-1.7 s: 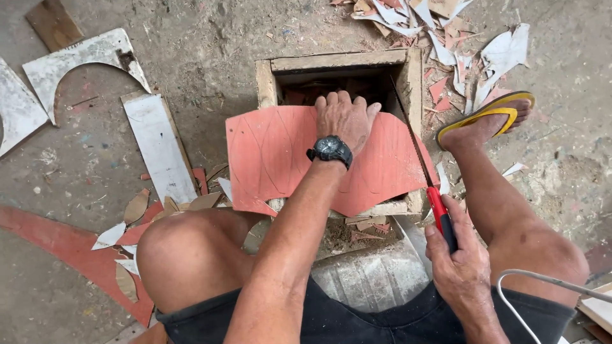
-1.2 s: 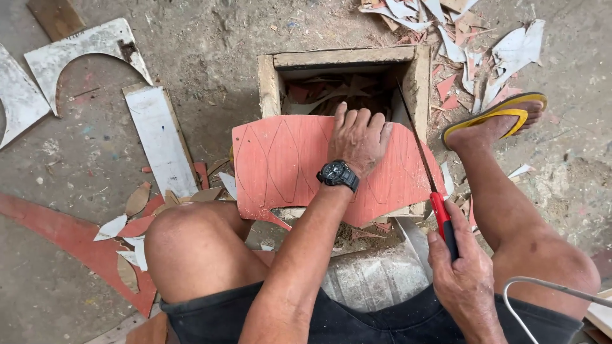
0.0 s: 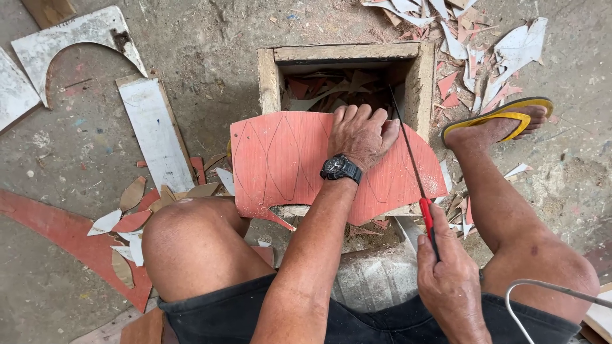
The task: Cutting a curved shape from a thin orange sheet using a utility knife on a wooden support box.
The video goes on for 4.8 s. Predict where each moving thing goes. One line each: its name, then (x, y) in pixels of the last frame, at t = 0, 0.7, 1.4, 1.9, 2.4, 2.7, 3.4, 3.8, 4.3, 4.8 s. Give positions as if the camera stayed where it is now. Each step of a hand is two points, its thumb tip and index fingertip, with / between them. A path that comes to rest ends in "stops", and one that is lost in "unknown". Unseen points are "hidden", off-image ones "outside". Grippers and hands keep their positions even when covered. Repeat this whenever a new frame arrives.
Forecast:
red-handled saw knife: (421, 189) (416, 167) (425, 193) (423, 188) (420, 194) (424, 191) (415, 184) (413, 162) (422, 179) (414, 146)
left hand: (393, 120)/(379, 126) (393, 121)/(376, 126) (394, 120)/(377, 126) (393, 120)/(377, 125) (392, 120)/(377, 125) (393, 119)/(378, 125) (391, 111)/(375, 124) (393, 111)/(376, 123) (395, 109)/(378, 121) (398, 103)/(380, 115)
right hand: (422, 241)/(434, 205) (416, 206)/(431, 175) (426, 242)/(439, 207) (425, 240)/(437, 205) (422, 243)/(433, 208) (425, 242)/(436, 205) (418, 230)/(424, 192) (412, 193)/(419, 159) (422, 221)/(428, 188) (411, 177)/(415, 145)

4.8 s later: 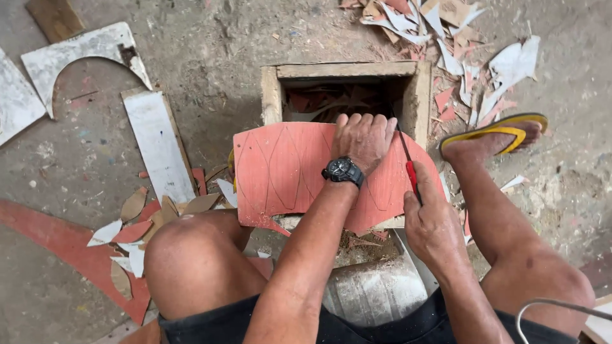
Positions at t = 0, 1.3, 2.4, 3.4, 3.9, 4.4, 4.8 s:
red-handled saw knife: (410, 166) (413, 169) (456, 204) (435, 213) (417, 186) (419, 183) (418, 189)
left hand: (396, 124)/(377, 134) (389, 109)/(377, 130) stops
right hand: (408, 196)/(411, 164) (415, 202)/(418, 167) (466, 279)/(478, 241) (451, 275)/(456, 236) (426, 237)/(425, 198) (424, 235)/(428, 195) (424, 239)/(427, 202)

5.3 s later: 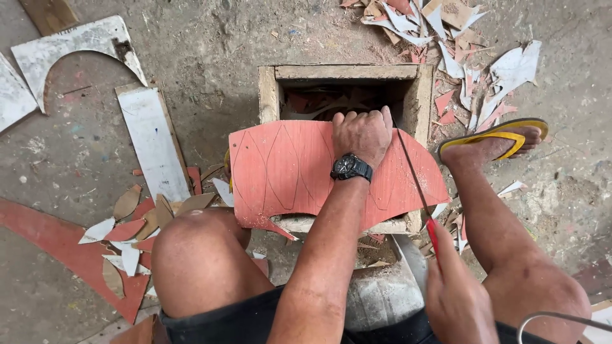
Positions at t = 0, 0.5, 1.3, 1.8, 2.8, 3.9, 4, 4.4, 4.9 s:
red-handled saw knife: (427, 210) (417, 205) (418, 196) (412, 185) (433, 231) (425, 211) (435, 230) (412, 186) (419, 204)
left hand: (384, 107)/(374, 131) (383, 107)/(374, 128) (383, 107)/(373, 131) (382, 109)/(373, 133) (384, 119)/(381, 131) (383, 107)/(374, 131) stops
right hand: (434, 268)/(434, 225) (419, 247)/(424, 206) (425, 245)/(425, 204) (416, 229)/(421, 190) (445, 289)/(450, 251) (432, 260)/(434, 221) (448, 291)/(451, 248) (419, 224)/(419, 185) (428, 250)/(430, 208)

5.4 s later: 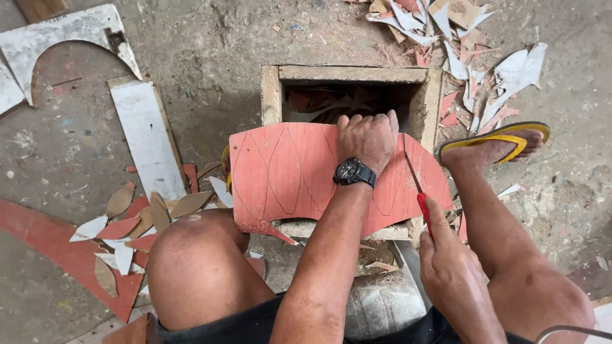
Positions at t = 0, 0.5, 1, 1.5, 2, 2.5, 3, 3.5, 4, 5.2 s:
red-handled saw knife: (421, 196) (420, 192) (423, 207) (440, 243) (444, 249) (423, 194) (434, 216) (423, 199) (420, 202) (424, 210)
right hand: (430, 240)/(428, 202) (426, 231)/(422, 193) (436, 251)/(434, 210) (457, 295)/(451, 255) (466, 305)/(458, 266) (427, 227)/(426, 189) (442, 264)/(442, 221) (432, 241)/(430, 203) (430, 239)/(425, 201) (440, 255)/(432, 213)

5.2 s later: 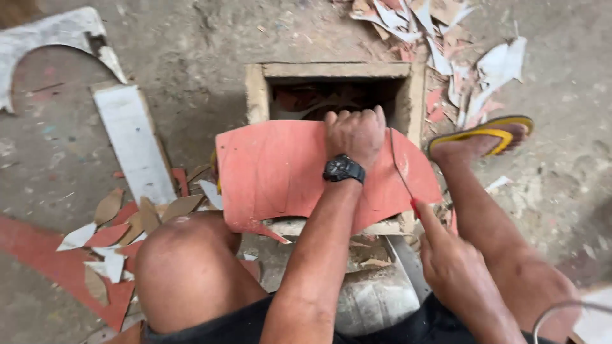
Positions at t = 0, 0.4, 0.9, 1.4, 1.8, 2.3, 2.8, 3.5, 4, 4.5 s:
orange sheet with traced leaf outlines: (320, 173) (319, 171) (320, 169) (333, 171) (335, 162) (334, 156) (331, 149) (317, 146) stops
red-handled saw knife: (414, 203) (433, 235) (416, 200) (420, 203) (426, 215) (424, 212) (426, 205) (409, 207) (412, 207) (422, 236)
left hand: (378, 103)/(371, 124) (381, 103)/(373, 124) (381, 102)/(372, 125) (326, 114)/(318, 116) (361, 87)/(339, 101) (390, 156)/(387, 129) (384, 172)/(402, 143) (374, 170)/(387, 144) stops
right hand: (430, 247)/(422, 206) (454, 284)/(449, 238) (427, 242)/(424, 200) (428, 240)/(426, 199) (430, 249)/(434, 206) (428, 247)/(430, 207) (431, 241)/(434, 200) (416, 239)/(418, 203) (420, 242)/(423, 204) (431, 280)/(435, 239)

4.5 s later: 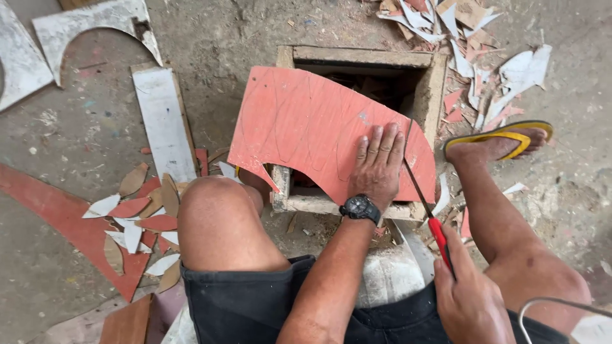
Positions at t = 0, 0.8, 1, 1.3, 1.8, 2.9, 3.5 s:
red-handled saw knife: (432, 220) (432, 217) (430, 215) (441, 230) (453, 251) (440, 226) (432, 229)
left hand: (386, 162)/(402, 133) (387, 162)/(401, 131) (387, 159)/(401, 131) (388, 158)/(404, 128) (394, 158)/(402, 131) (391, 156)/(402, 129) (399, 162)/(400, 135)
right hand: (440, 261)/(445, 224) (445, 271)/(445, 229) (441, 262)/(438, 222) (452, 276)/(451, 234) (469, 295)/(462, 258) (455, 279)/(452, 239) (451, 272)/(446, 230)

